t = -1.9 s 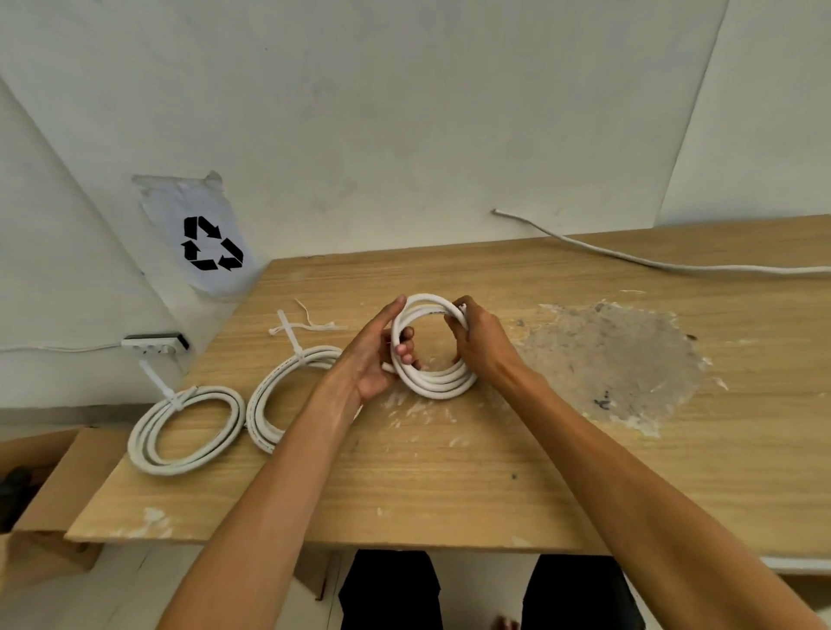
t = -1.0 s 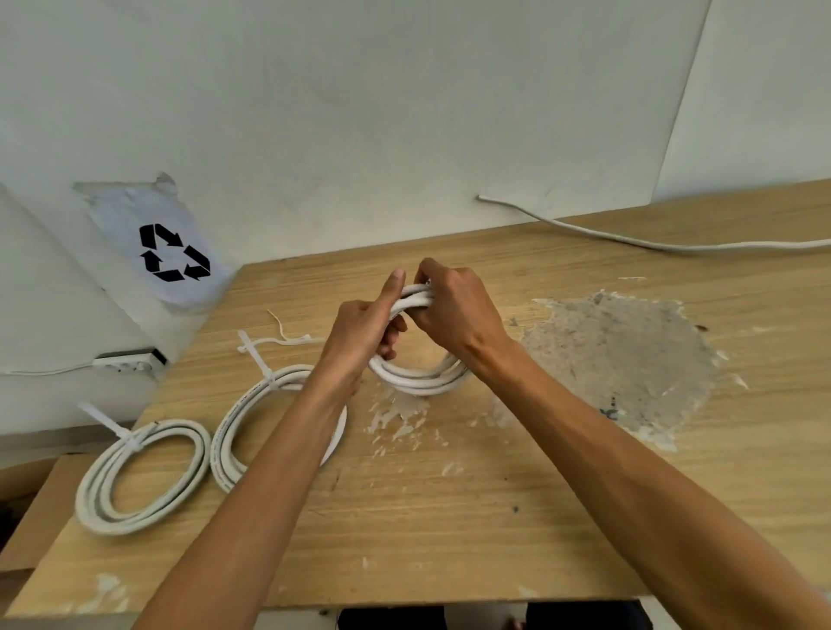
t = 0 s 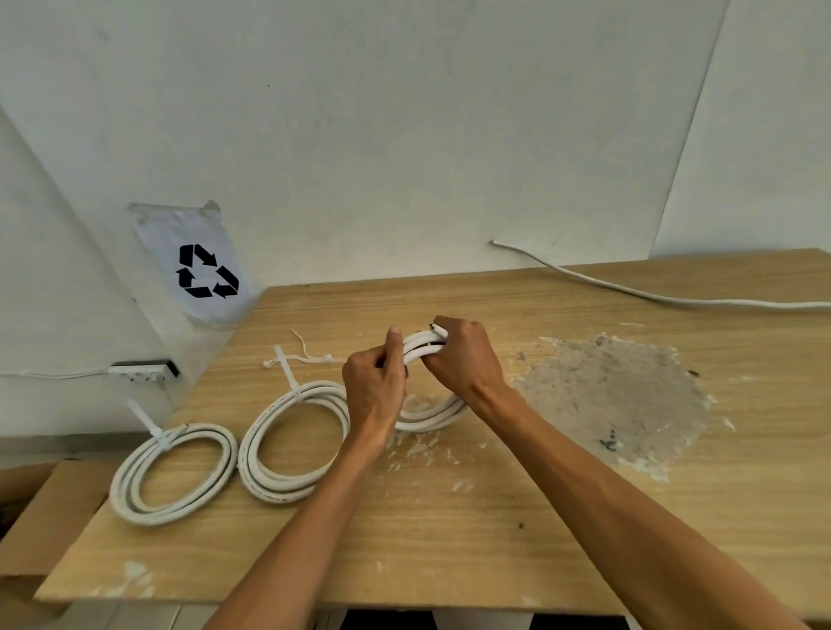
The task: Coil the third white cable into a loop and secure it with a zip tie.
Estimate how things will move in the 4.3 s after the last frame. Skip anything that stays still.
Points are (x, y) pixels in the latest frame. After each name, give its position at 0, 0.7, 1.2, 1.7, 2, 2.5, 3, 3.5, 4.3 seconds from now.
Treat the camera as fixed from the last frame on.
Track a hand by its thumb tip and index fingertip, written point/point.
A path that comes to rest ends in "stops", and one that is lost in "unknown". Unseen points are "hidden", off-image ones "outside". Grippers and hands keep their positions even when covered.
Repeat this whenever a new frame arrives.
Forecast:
white cable (thick coil): (421, 381) (423, 386) (414, 391) (405, 391) (389, 397) (323, 367) (271, 352) (264, 364) (325, 342)
white zip tie: (303, 343) (303, 343) (303, 343) (303, 343) (303, 343) (303, 343) (303, 343) (303, 343) (372, 293)
left hand: (393, 326)/(406, 377) (388, 341)/(386, 384) (415, 356)/(426, 312) (398, 356)/(397, 335) (379, 359)/(370, 343) (304, 343)/(312, 349) (253, 278)/(254, 325) (241, 304)/(242, 342) (292, 288)/(301, 323)
right hand: (434, 347)/(442, 352) (417, 368)/(422, 369) (419, 354)/(429, 370) (402, 365)/(415, 369) (403, 344)/(406, 376) (310, 298)/(333, 339) (253, 283)/(283, 319) (326, 358)/(331, 362) (379, 297)/(379, 301)

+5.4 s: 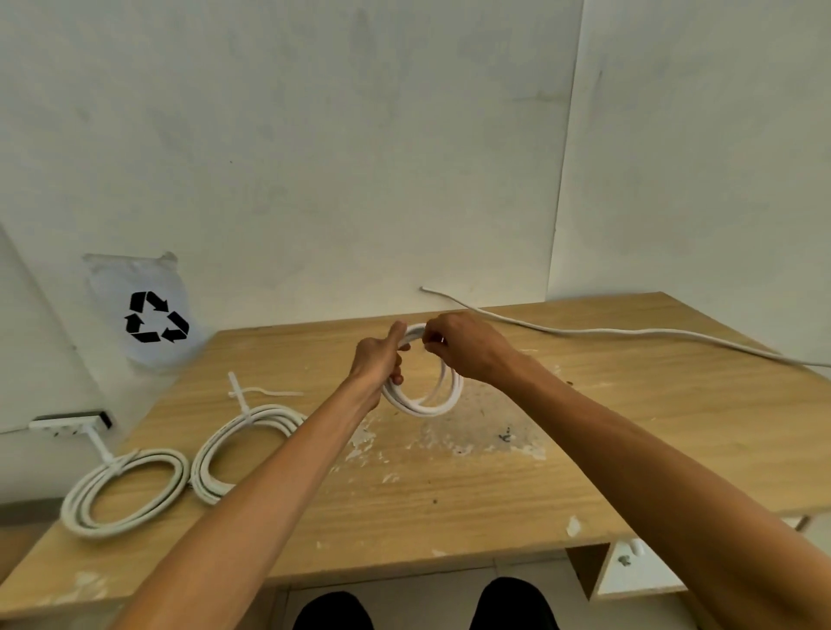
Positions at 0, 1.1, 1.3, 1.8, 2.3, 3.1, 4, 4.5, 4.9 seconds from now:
white cable (thick coil): (422, 370) (421, 400) (416, 400) (407, 401) (407, 403) (407, 402) (406, 402) (419, 398) (438, 403)
white zip tie: (440, 373) (412, 340) (405, 343) (395, 363) (390, 366) (394, 369) (391, 367) (407, 350) (443, 360)
left hand: (401, 320)/(410, 353) (405, 348)/(412, 344) (402, 347)/(407, 343) (392, 347)/(397, 351) (386, 358)/(389, 359) (390, 354)/(390, 362) (383, 352)/(389, 366) (381, 354)/(391, 373) (417, 357)/(419, 380)
right hand: (429, 341)/(428, 344) (420, 359)/(417, 347) (416, 361)/(411, 345) (401, 369)/(400, 354) (404, 375)/(399, 357) (403, 368)/(404, 362) (400, 361)/(401, 358) (412, 324)/(413, 327) (434, 284)/(432, 291)

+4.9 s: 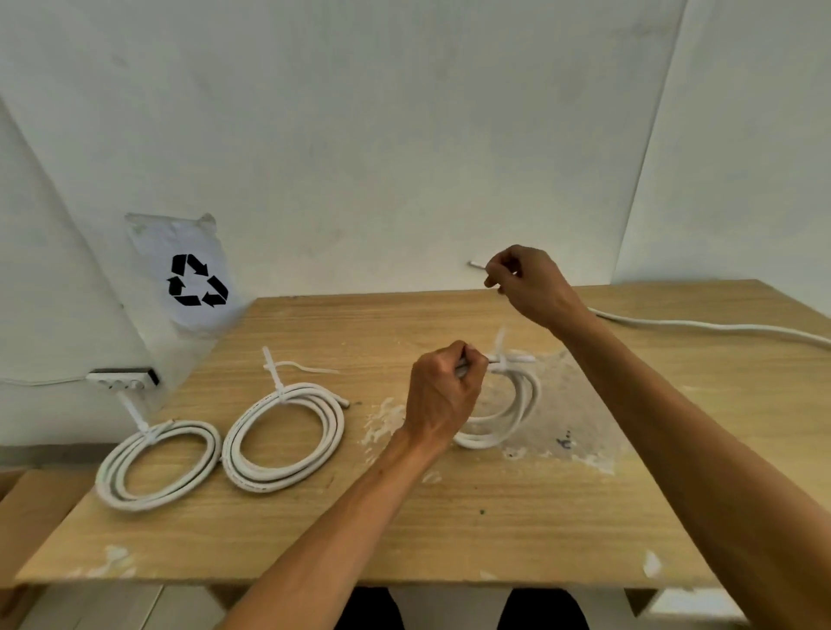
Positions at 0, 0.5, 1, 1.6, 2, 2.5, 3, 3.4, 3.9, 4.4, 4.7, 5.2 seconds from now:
white cable (thick coil): (493, 401) (480, 406) (467, 409) (471, 409) (467, 408) (458, 416) (459, 420) (459, 425) stops
white zip tie: (500, 351) (472, 337) (446, 341) (454, 334) (455, 343) (437, 359) (446, 366) (450, 370) (452, 374) (449, 369) (445, 372) (447, 380)
left hand: (471, 346)/(471, 373) (443, 343)/(451, 376) (423, 349)/(435, 383) (431, 348)/(445, 382) (429, 344)/(445, 378) (445, 365)/(440, 390) (447, 379)/(449, 365) (450, 380)/(449, 378) (447, 385)/(451, 376) (440, 388)/(450, 380) (439, 385)/(449, 383) (434, 390)/(428, 375)
right hand: (495, 260)/(491, 268) (464, 321)/(463, 339) (440, 317)/(437, 337) (446, 345)/(460, 331) (453, 364)/(471, 360) (439, 379)/(462, 377) (437, 382)/(457, 367) (450, 391)/(470, 386) (448, 387)/(470, 383) (449, 371)/(447, 374) (451, 376)/(451, 383) (451, 379)/(460, 366)

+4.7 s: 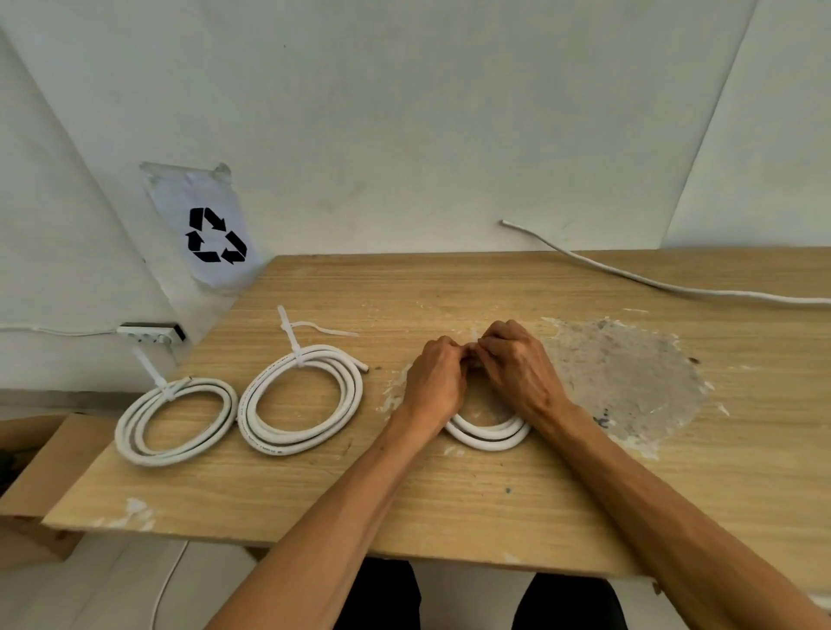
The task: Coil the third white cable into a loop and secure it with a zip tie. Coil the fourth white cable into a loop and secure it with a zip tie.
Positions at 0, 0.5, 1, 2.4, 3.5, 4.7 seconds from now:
white cable (thick coil): (487, 400) (484, 399) (477, 397) (232, 340) stops
white zip tie: (473, 340) (475, 349) (468, 352) (209, 303) (221, 311) (221, 311)
white cable (shorter): (695, 292) (695, 292) (695, 292) (695, 292) (695, 292) (620, 284)
left hand: (463, 353)/(475, 352) (459, 359)/(452, 342) (457, 380)/(435, 346) (209, 341)/(198, 337) (466, 337)/(459, 312) (491, 300)/(485, 275)
right hand: (478, 344)/(477, 351) (478, 348)/(488, 334) (480, 372)/(510, 346) (257, 326)/(268, 318) (497, 324)/(498, 314) (521, 290)/(518, 288)

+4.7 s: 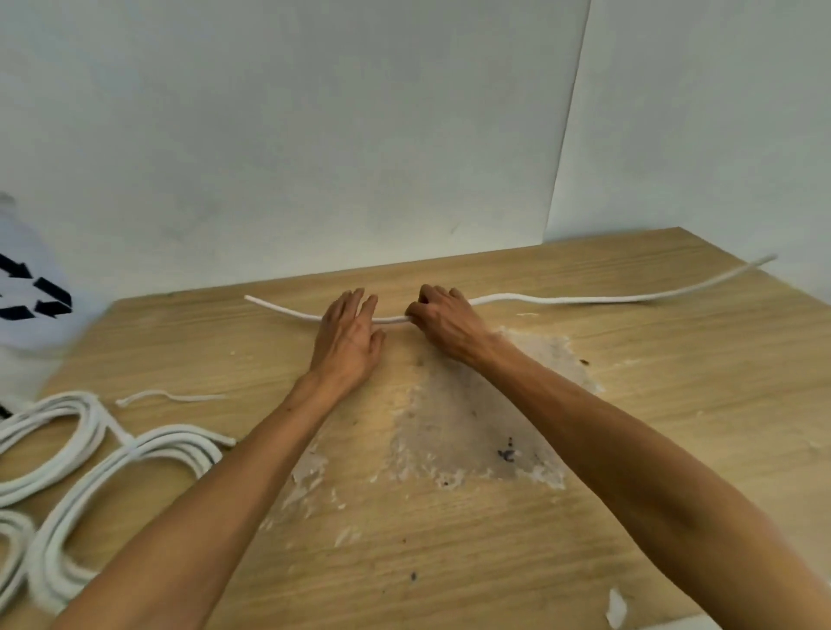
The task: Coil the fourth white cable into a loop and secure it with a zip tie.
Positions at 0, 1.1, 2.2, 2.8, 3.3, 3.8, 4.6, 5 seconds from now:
white cable (shorter): (506, 297) (545, 357) (439, 444) (451, 453) (464, 426) (345, 395) (180, 530) (78, 480)
left hand: (380, 328)/(371, 299) (298, 239)/(284, 284) (265, 348)/(278, 400) (382, 433)/(370, 421) (407, 418)/(341, 449) (284, 345)/(273, 401) (213, 343)/(229, 361) (101, 312)/(110, 349)
right hand: (412, 311)/(410, 307) (419, 234)/(458, 282) (364, 413)/(370, 379) (382, 397)/(382, 386) (402, 344)/(407, 374) (371, 320)/(364, 349) (282, 441)/(282, 406) (372, 377)/(411, 395)

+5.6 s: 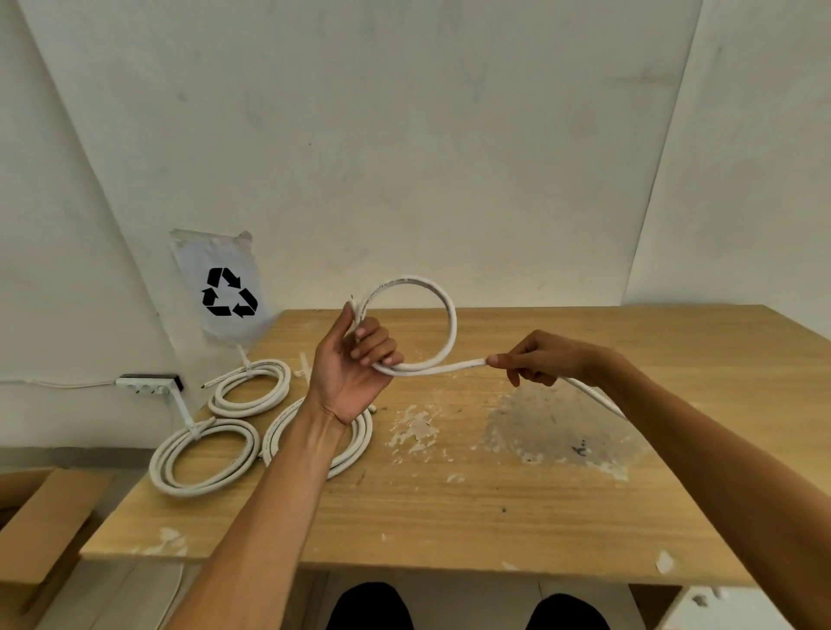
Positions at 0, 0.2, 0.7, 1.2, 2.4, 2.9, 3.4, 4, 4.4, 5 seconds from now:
white cable (shorter): (413, 346) (445, 378) (491, 369) (483, 382) (438, 374) (387, 351) (404, 347) (470, 383) (459, 387) (446, 410)
left hand: (354, 304)/(361, 336) (406, 340)/(405, 382) (490, 389)/(483, 418) (499, 393)/(500, 418) (434, 345)/(459, 363) (354, 321)/(359, 339) (370, 314)/(404, 338) (440, 347)/(451, 391) (419, 356)/(427, 388) (413, 373)/(429, 387)
right hand: (487, 360)/(517, 388) (497, 382)/(542, 393) (503, 343)/(488, 352) (485, 383)/(484, 373) (467, 423)/(475, 370) (480, 415)/(495, 453) (449, 406)/(431, 437) (475, 372)/(485, 376) (473, 347)/(468, 369) (424, 357)/(431, 384)

